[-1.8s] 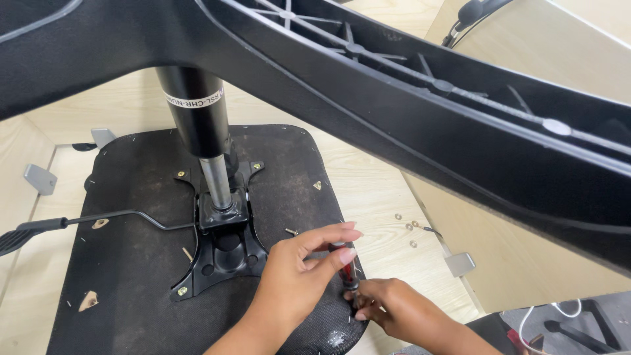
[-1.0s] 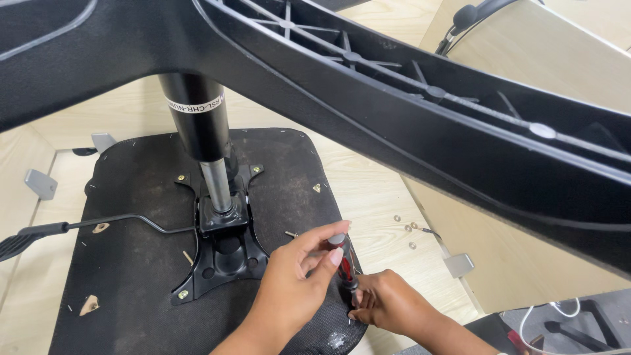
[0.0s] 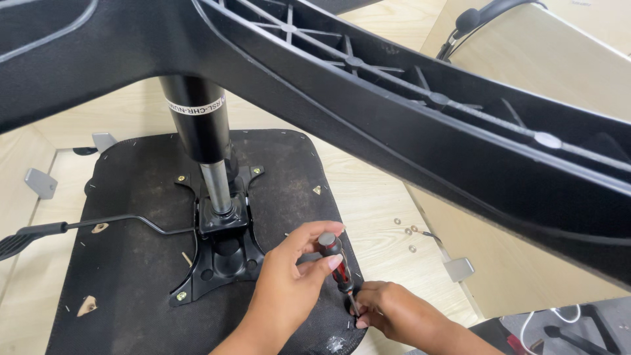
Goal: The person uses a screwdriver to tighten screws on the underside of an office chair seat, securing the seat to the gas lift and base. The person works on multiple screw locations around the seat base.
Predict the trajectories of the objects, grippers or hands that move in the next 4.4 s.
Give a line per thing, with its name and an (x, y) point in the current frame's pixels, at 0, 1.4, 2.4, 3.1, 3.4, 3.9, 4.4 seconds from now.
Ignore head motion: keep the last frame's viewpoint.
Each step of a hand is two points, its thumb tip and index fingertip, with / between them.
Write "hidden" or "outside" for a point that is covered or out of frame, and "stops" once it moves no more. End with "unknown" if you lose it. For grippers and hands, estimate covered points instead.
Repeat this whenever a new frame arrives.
red and black screwdriver: (342, 277) (324, 266) (348, 279) (351, 283) (353, 283) (349, 280) (344, 277)
left hand: (338, 260)/(340, 226) (314, 245)/(312, 220) (342, 267)/(352, 242) (349, 270)/(349, 234) (352, 272)/(349, 240) (352, 267)/(347, 228) (339, 254)/(341, 223)
right hand: (361, 323)/(362, 315) (356, 309)/(365, 308) (356, 319)/(361, 307) (353, 320)/(358, 308) (351, 324)/(359, 312) (349, 320)/(359, 309) (347, 315)/(363, 305)

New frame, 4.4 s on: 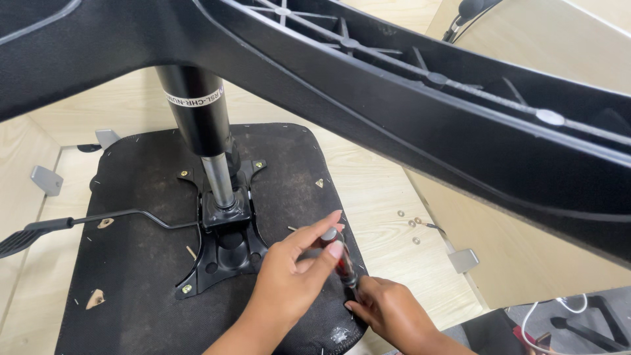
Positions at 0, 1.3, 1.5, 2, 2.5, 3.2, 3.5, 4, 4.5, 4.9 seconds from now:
left hand: (339, 247)/(341, 215) (329, 254)/(335, 222) (328, 248)/(332, 211) (349, 254)/(350, 231) (336, 243)/(335, 216) (334, 245)/(338, 220) (347, 248)/(348, 235) (340, 242)/(341, 223) (349, 248)/(355, 232) (344, 245)/(350, 232)

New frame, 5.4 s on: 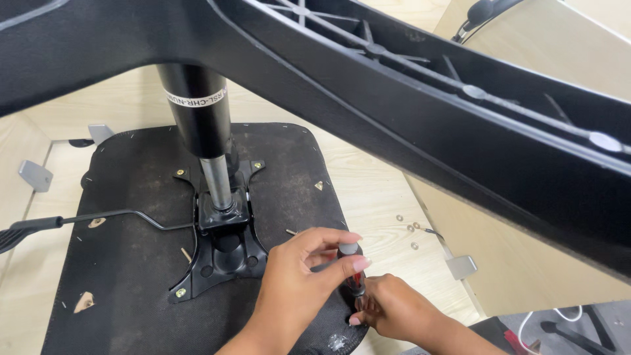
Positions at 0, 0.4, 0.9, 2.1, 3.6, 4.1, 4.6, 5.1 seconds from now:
left hand: (360, 261)/(358, 241) (355, 255)/(351, 224) (358, 263)/(355, 250) (357, 261)/(366, 241) (358, 261)/(355, 231) (355, 265)/(347, 233) (348, 261)/(357, 224) (352, 257)/(355, 217)
right hand: (353, 321)/(367, 309) (347, 317)/(362, 301) (365, 315)/(361, 309) (364, 316)/(363, 309) (356, 312)/(357, 305) (350, 316)/(362, 303) (360, 313)/(356, 308) (355, 313)/(359, 299)

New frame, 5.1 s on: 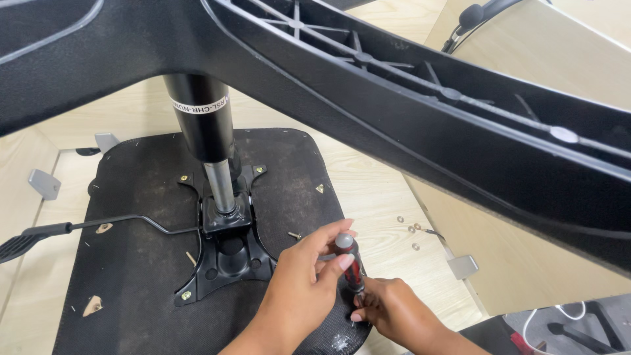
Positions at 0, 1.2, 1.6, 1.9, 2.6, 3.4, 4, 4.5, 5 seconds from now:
red and black screwdriver: (353, 275) (358, 288) (357, 280) (359, 283) (354, 285) (347, 282) (350, 274) (354, 273) (358, 281)
left hand: (350, 257)/(353, 218) (368, 274)/(359, 244) (358, 257)/(362, 224) (358, 267)/(361, 231) (360, 263)/(364, 235) (360, 265)/(355, 227) (344, 258)/(354, 226) (345, 253)/(358, 224) (363, 261)/(367, 238)

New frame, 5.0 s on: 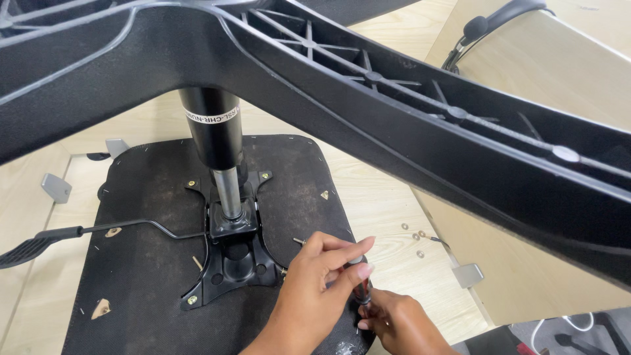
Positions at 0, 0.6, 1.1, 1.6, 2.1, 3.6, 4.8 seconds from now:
red and black screwdriver: (361, 289) (362, 282) (356, 281) (358, 288) (366, 295) (372, 297) (362, 290)
left hand: (366, 269)/(371, 246) (355, 270)/(374, 246) (353, 261)/(356, 238) (363, 267)/(370, 249) (380, 278)/(385, 259) (366, 290)/(385, 265) (375, 268)/(368, 224)
right hand: (367, 322)/(360, 301) (363, 329)/(363, 315) (364, 331)/(362, 315) (364, 330)/(369, 313) (366, 325)/(368, 310) (366, 332)/(361, 306) (356, 323)/(371, 313)

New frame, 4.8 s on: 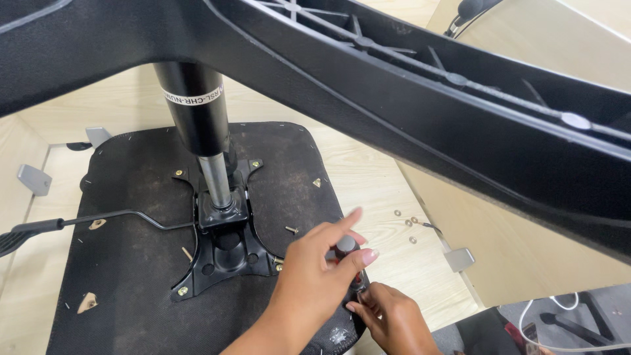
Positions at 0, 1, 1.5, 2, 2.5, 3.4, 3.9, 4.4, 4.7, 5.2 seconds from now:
red and black screwdriver: (357, 277) (355, 272) (351, 276) (310, 253) (305, 247) (305, 250) (307, 251) (329, 263) (330, 260) (344, 272)
left hand: (370, 255)/(362, 210) (355, 254)/(355, 224) (354, 257)/(364, 224) (295, 220)/(289, 196) (284, 217)/(275, 196) (283, 217)/(273, 194) (287, 222)/(276, 199) (317, 235)/(310, 206) (324, 235)/(317, 202) (353, 254)/(339, 211)
right hand: (352, 309)/(367, 299) (359, 308)/(357, 292) (347, 315)/(363, 297) (372, 319)/(361, 305) (368, 320)/(360, 309) (375, 316)/(360, 304) (374, 320)/(361, 311) (367, 317)/(358, 302) (367, 314)/(371, 311) (354, 312)/(350, 300)

